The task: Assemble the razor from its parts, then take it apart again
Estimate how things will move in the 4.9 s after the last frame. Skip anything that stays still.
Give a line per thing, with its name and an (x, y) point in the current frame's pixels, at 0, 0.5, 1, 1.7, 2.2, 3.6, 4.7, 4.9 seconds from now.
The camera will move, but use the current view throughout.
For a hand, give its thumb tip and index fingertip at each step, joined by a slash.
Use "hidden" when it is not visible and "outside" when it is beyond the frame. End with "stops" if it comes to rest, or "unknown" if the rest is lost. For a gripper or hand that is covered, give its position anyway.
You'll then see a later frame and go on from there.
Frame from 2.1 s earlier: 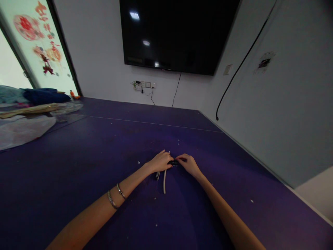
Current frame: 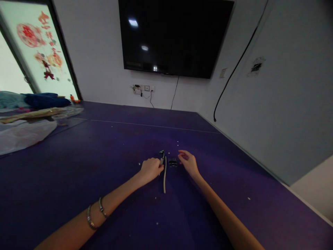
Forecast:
black and grey razor: (161, 160) (168, 156) (200, 160) (220, 172) hidden (225, 175) stops
long curved beige handle: (165, 175) (165, 175) (165, 175) (166, 175) (166, 172) (233, 178) (235, 179) (235, 179)
small pack of razor blade cartridges: (173, 162) (173, 162) (173, 162) (173, 162) (173, 162) (173, 163) (196, 179) (199, 184)
left hand: (163, 165)/(158, 168) (167, 164)/(163, 164) (169, 169)/(163, 173) (168, 173)/(162, 175) (166, 170)/(163, 173) (172, 165)/(173, 158) (194, 184)/(196, 168) (197, 190)/(199, 174)
right hand: (178, 155)/(178, 152) (166, 158)/(167, 159) (198, 158)/(197, 159) (219, 169)/(217, 172) (202, 164)/(199, 161) (228, 170)/(226, 171) (206, 191)/(198, 161) (203, 194)/(196, 164)

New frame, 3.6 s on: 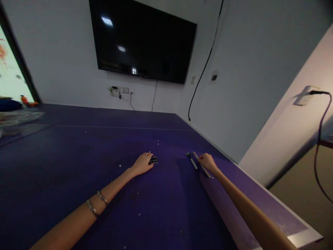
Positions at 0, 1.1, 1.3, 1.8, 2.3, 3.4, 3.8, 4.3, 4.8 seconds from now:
small pack of razor blade cartridges: (153, 160) (172, 170) (174, 173) (198, 160) (205, 162) stops
left hand: (153, 163)/(154, 156) (171, 175)/(173, 161) (173, 179)/(175, 165) (154, 167)/(153, 158) (148, 169)/(146, 160) (147, 169)/(147, 161) (139, 165)/(141, 161) (117, 166)/(118, 160) (117, 166)/(118, 161)
right hand: (199, 160)/(198, 162) (181, 179)/(175, 155) (179, 182)/(172, 158) (201, 164)/(196, 148) (209, 164)/(202, 150) (199, 158)/(194, 149) (173, 162)/(168, 156) (164, 167)/(161, 162) (166, 166)/(163, 161)

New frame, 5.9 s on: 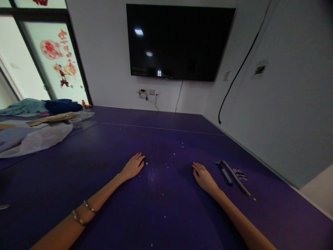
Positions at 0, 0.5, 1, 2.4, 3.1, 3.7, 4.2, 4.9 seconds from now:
black and grey razor: (225, 174) (226, 173) (226, 172) (182, 158) (166, 159) (164, 160) (163, 158) (164, 157)
long curved beige handle: (236, 178) (236, 178) (236, 178) (236, 178) (236, 178) (236, 178) (232, 175) (175, 162)
left hand: (144, 162)/(145, 157) (144, 161)/(145, 157) (144, 161)/(144, 156) (186, 156)/(185, 166) (167, 156)/(164, 160) (167, 157)/(163, 159) (166, 159)/(161, 162) (165, 160)/(162, 162)
right hand: (194, 170)/(190, 165) (211, 166)/(206, 159) (226, 174)/(226, 176) (186, 165)/(185, 164) (217, 169)/(216, 172) (235, 177)/(238, 180) (229, 175)/(234, 180) (175, 162)/(176, 165)

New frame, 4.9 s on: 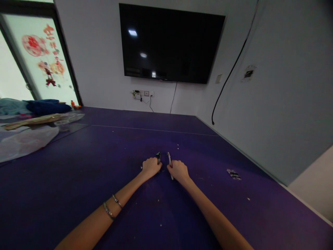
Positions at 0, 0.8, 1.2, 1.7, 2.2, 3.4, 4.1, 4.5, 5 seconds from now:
small pack of razor blade cartridges: (234, 174) (234, 174) (235, 174) (235, 174) (234, 174) (176, 162) stops
left hand: (161, 163)/(157, 165) (160, 160)/(157, 164) (155, 157)/(154, 162) (154, 157)/(153, 163) (154, 158)/(153, 163) (155, 160)/(154, 164) (155, 160)/(154, 164) (145, 154)/(144, 155) (142, 155)/(140, 151)
right hand: (170, 165)/(172, 168) (171, 163)/(172, 165) (213, 168)/(208, 162) (240, 178)/(229, 168) (238, 177)/(229, 169) (177, 166)/(174, 154) (176, 166)/(174, 154) (188, 157)/(185, 152) (195, 163)/(192, 159)

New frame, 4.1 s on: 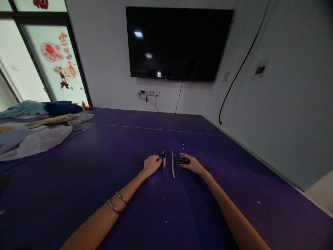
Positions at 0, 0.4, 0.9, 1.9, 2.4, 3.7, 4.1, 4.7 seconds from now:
black and grey razor: (164, 162) (164, 162) (164, 162) (164, 162) (165, 162) (151, 157) stops
left hand: (160, 159)/(159, 163) (151, 153)/(150, 153) (148, 154)/(146, 149) (147, 152)/(146, 150) (167, 159)/(163, 160) (154, 151)/(154, 156) (153, 150)/(154, 157) (154, 147)/(153, 154)
right hand: (182, 165)/(179, 154) (193, 157)/(190, 152) (200, 163)/(198, 159) stops

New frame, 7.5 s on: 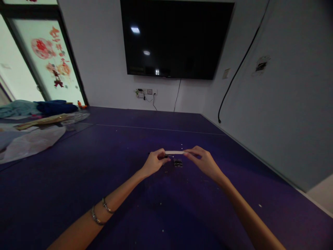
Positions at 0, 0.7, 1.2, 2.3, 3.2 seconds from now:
right hand: (186, 154)/(183, 152) (187, 154)/(184, 153) (187, 155)/(184, 154) (187, 157)/(184, 158) (189, 157)/(186, 158)

